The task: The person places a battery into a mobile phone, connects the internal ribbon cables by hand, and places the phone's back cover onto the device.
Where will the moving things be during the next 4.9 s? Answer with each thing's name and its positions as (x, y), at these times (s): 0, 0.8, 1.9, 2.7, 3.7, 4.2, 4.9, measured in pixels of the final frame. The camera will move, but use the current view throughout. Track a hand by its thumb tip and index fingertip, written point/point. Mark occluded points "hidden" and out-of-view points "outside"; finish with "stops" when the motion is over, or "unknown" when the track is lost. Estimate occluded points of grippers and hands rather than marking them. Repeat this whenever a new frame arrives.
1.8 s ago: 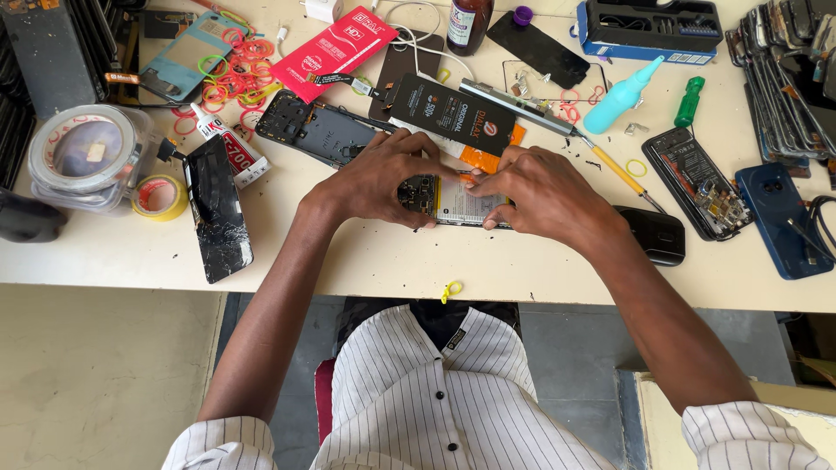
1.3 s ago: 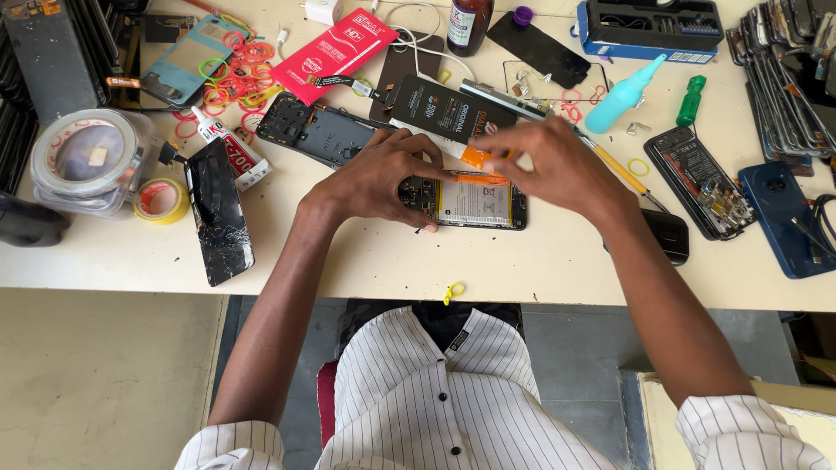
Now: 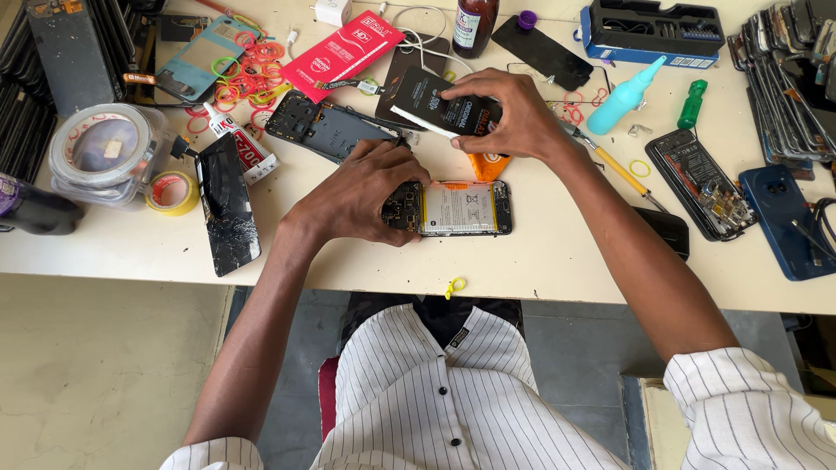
opened phone with exposed battery: (447, 209) (438, 223) (426, 184) (406, 194) stops
black battery box: (444, 106) (446, 101) (513, 164) stops
orange and white pouch: (487, 163) (490, 158) (543, 198) stops
black phone back cover: (329, 131) (329, 131) (333, 133) (332, 133) (328, 129) (319, 116) (318, 114)
left hand: (409, 244)/(425, 185) (391, 250)/(436, 184) (338, 159)/(342, 124) (299, 158)/(276, 80) (316, 168)/(290, 81) (312, 150)/(277, 80) (301, 144)/(305, 133)
right hand: (458, 148)/(447, 99) (460, 142)/(450, 95) (454, 221)/(428, 143) (409, 179)/(409, 151) (381, 181)/(400, 127) (376, 157)/(389, 107) (349, 159)/(345, 154)

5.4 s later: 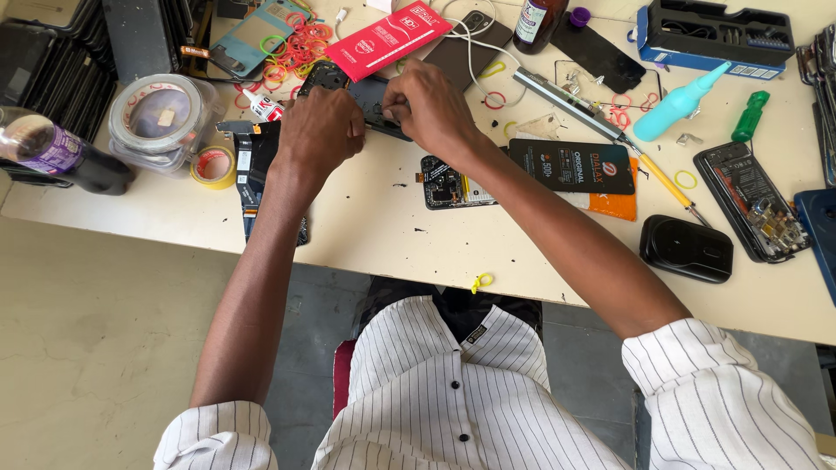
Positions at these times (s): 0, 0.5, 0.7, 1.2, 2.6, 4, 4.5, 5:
opened phone with exposed battery: (464, 185) (464, 185) (464, 185) (464, 185) (480, 191) (452, 179) (456, 179) (443, 176)
left hand: (353, 142)/(358, 136) (345, 105)/(346, 104) (351, 98)/(358, 100) (425, 132)/(426, 111) (421, 202)/(445, 153) (443, 146)/(455, 142) stops
right hand: (391, 111)/(393, 109) (373, 133)/(378, 111) (374, 126)/(375, 111) (485, 160)/(474, 121) (450, 195)/(434, 185) (448, 199)/(440, 194) (452, 189)/(440, 185) (452, 190)/(439, 187)

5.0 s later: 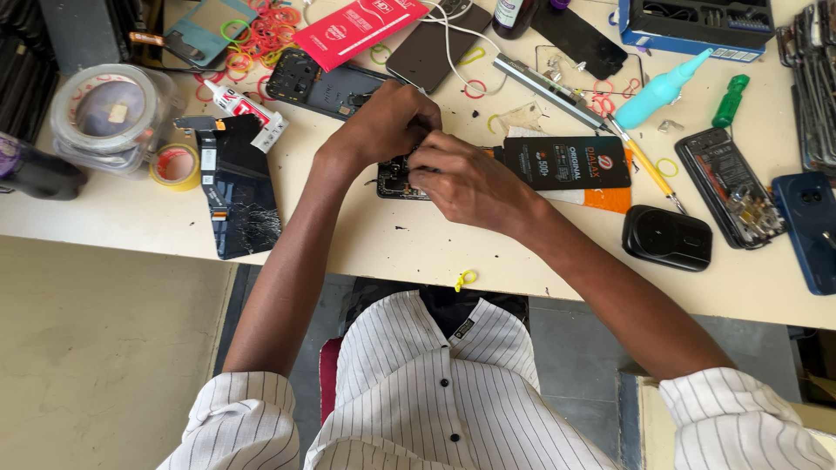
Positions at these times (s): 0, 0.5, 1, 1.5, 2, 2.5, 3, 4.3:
opened phone with exposed battery: (411, 180) (420, 180) (421, 186) (423, 184) (447, 176) (447, 180) stops
left hand: (424, 135)/(433, 134) (424, 139)/(436, 135) (426, 143)/(436, 135) (430, 141)/(435, 134) (422, 135)/(435, 127) (411, 143)/(428, 133) (418, 150)/(427, 132) (416, 155)/(422, 133)
right hand: (428, 185)/(415, 182) (424, 198)/(419, 191) (421, 198)/(420, 191) (418, 198)/(419, 194) (471, 146)/(464, 132) (443, 160)/(432, 150) (442, 159)/(431, 151) (446, 158)/(427, 156)

